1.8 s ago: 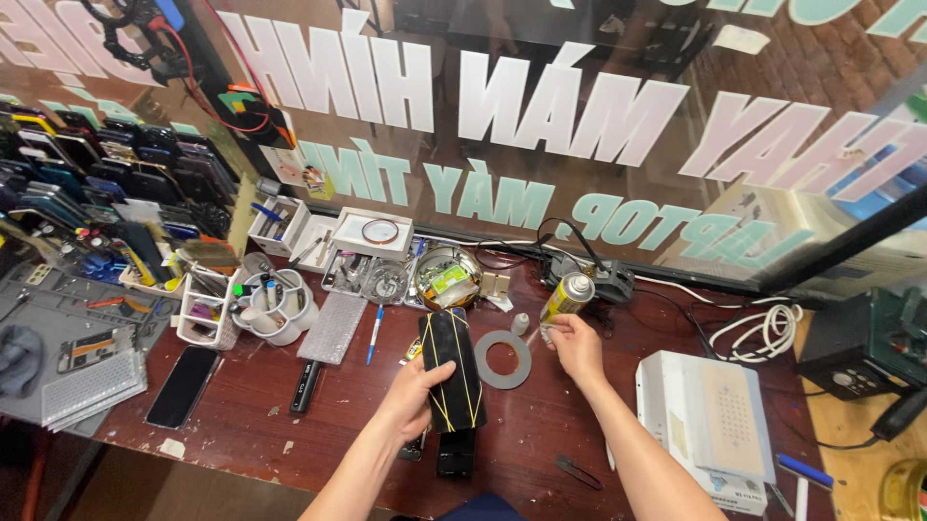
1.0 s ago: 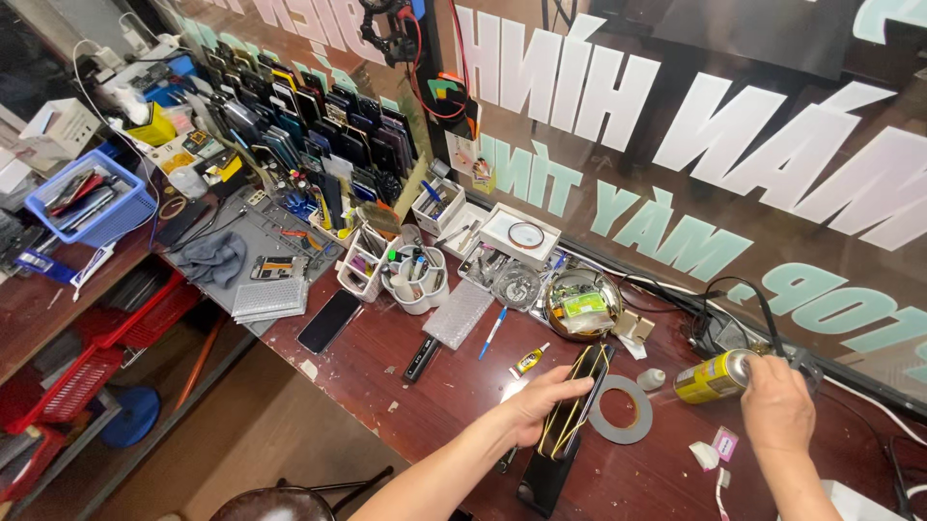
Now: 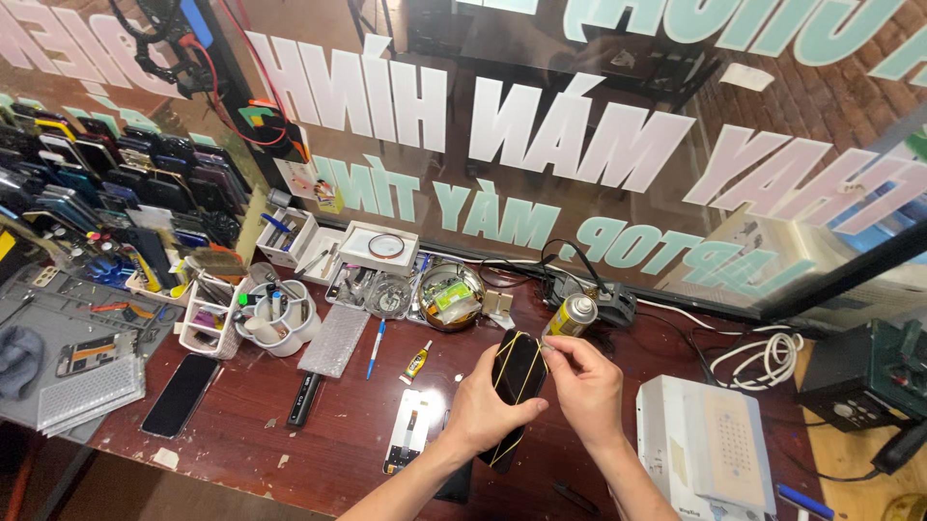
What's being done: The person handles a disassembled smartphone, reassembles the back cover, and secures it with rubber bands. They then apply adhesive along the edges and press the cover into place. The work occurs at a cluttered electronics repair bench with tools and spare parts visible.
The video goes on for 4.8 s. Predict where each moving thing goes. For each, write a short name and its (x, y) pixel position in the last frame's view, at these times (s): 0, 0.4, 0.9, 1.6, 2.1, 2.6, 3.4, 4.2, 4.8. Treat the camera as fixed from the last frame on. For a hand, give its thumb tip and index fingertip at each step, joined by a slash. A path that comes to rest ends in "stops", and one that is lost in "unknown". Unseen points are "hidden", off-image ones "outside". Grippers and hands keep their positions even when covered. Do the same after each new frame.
black smartphone with yellow rubber bands: (514, 394) (534, 389) (549, 383) (552, 390) (540, 414) (528, 407) (529, 400) (542, 386) (521, 387)
small grey wiping cloth: (543, 347) (564, 356) (585, 351) (573, 350) (589, 342) (558, 364) (524, 393) (501, 420) (543, 378)
left hand: (541, 406)/(511, 349) (561, 412)/(522, 337) (560, 416)/(527, 334) (554, 422)/(538, 348) (537, 423)/(569, 384) (532, 418)/(559, 375) (524, 363)/(544, 395) (521, 353)/(549, 381) (510, 347)/(533, 376)
right hand: (548, 351)/(546, 340) (572, 360)/(569, 351) (591, 353)/(585, 348) (572, 352)/(570, 349) (589, 343)/(590, 339) (568, 358)/(568, 350) (538, 385)/(538, 377) (515, 407)/(513, 399) (550, 382)/(549, 375)

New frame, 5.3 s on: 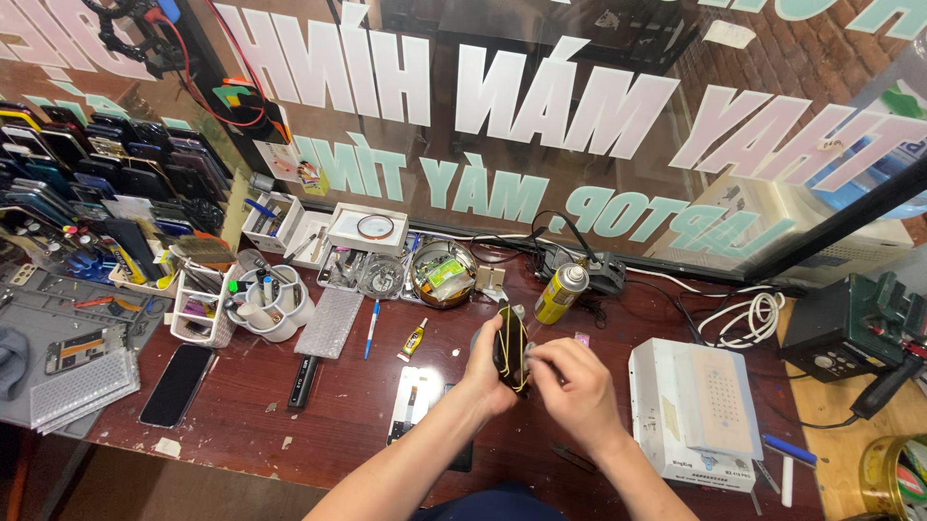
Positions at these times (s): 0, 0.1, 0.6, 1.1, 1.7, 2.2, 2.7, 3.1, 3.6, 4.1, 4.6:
black smartphone with yellow rubber bands: (511, 352) (508, 340) (498, 326) (504, 329) (506, 321) (533, 358) (534, 371) (543, 377) (542, 371) (485, 369) (489, 364)
small grey wiping cloth: (530, 355) (545, 350) (536, 364) (554, 353) (542, 359) (568, 341) (597, 322) (590, 327) (574, 326) (592, 283) (569, 299)
left hand: (496, 314)/(524, 334) (489, 312)/(522, 326) (477, 304)/(515, 312) (491, 312)/(526, 313) (501, 310)/(521, 309) (537, 353)/(545, 355) (536, 378)/(545, 365) (543, 389)/(550, 375) (535, 386)/(541, 369) (485, 354)/(492, 352) (489, 356)/(494, 344)
right hand: (533, 363)/(533, 354) (547, 358)/(548, 351) (538, 369)/(542, 360) (556, 357)/(551, 348) (551, 359)/(549, 354) (573, 335)/(570, 327) (601, 327)/(596, 315) (596, 332)/(589, 324) (587, 323)/(580, 317) (596, 284)/(598, 275) (579, 277)/(571, 267)

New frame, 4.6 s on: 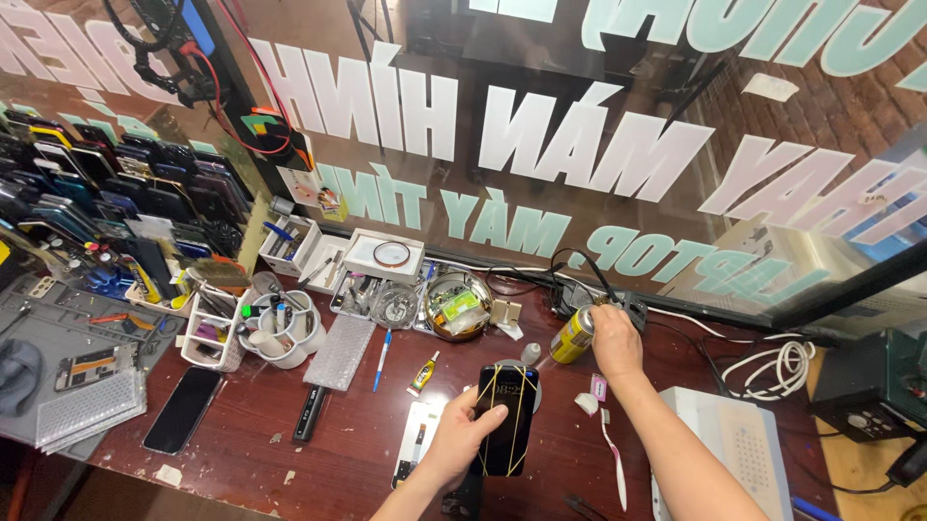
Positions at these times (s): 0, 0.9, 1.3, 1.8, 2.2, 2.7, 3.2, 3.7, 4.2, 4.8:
black smartphone with yellow rubber bands: (504, 420) (524, 431) (526, 433) (535, 446) (537, 427) (532, 430) (535, 443) (533, 439) (542, 448) (536, 448)
small grey wiping cloth: (590, 351) (521, 404) (534, 400) (540, 408) (550, 394) (561, 396) (586, 389) (572, 388) (578, 379) (565, 407)
left hand: (504, 411)/(510, 397) (526, 419)/(527, 402) (531, 426)/(532, 406) (543, 433)/(540, 415) (543, 426)/(540, 406) (536, 424)/(535, 400) (541, 433)/(543, 415) (538, 421)/(541, 399) (544, 417)/(553, 401) (534, 403)/(546, 397)
right hand: (600, 324)/(592, 313) (541, 388)/(532, 373) (553, 389)/(552, 379) (551, 403)/(548, 394) (571, 398)/(567, 387) (576, 403)/(577, 390) (580, 391)/(576, 380) (592, 386)/(589, 374) (586, 376)/(578, 368) (564, 429)/(559, 416)

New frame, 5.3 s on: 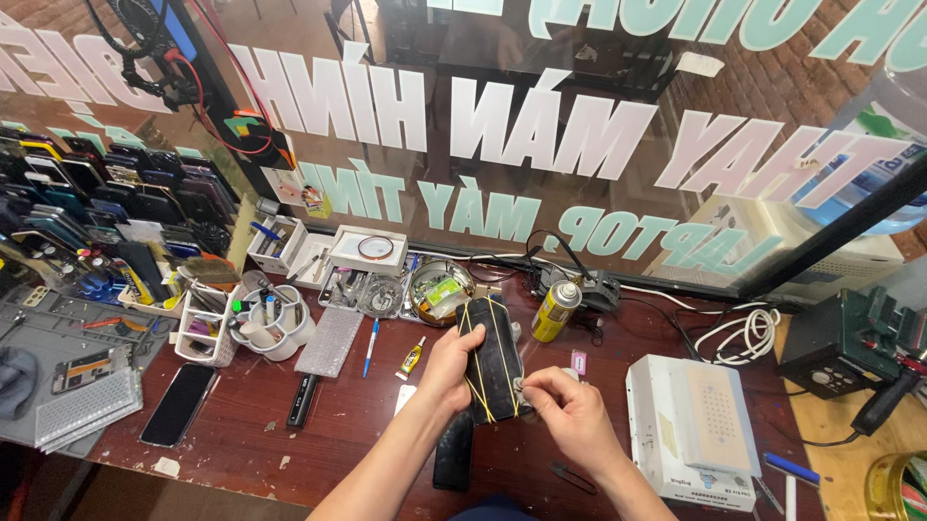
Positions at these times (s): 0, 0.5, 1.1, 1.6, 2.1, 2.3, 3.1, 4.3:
black smartphone with yellow rubber bands: (492, 360) (487, 339) (494, 330) (484, 332) (490, 322) (499, 334) (522, 375) (521, 394)
small grey wiping cloth: (520, 389) (530, 367) (510, 355) (512, 370) (479, 383) (487, 370) (503, 390) (548, 332)
left hand: (482, 329)/(492, 324) (476, 312)/(504, 313) (472, 293)/(526, 319) (455, 293)/(503, 310) (454, 300)/(501, 317) (483, 305)/(505, 324) (518, 335)/(545, 364) (512, 345)/(554, 378)
right hand: (529, 394)/(526, 390) (538, 369)/(533, 363) (512, 369)/(513, 361) (510, 380)/(510, 371) (483, 391)/(484, 380) (485, 370)/(486, 363) (510, 363)/(516, 353) (555, 322)/(558, 316)

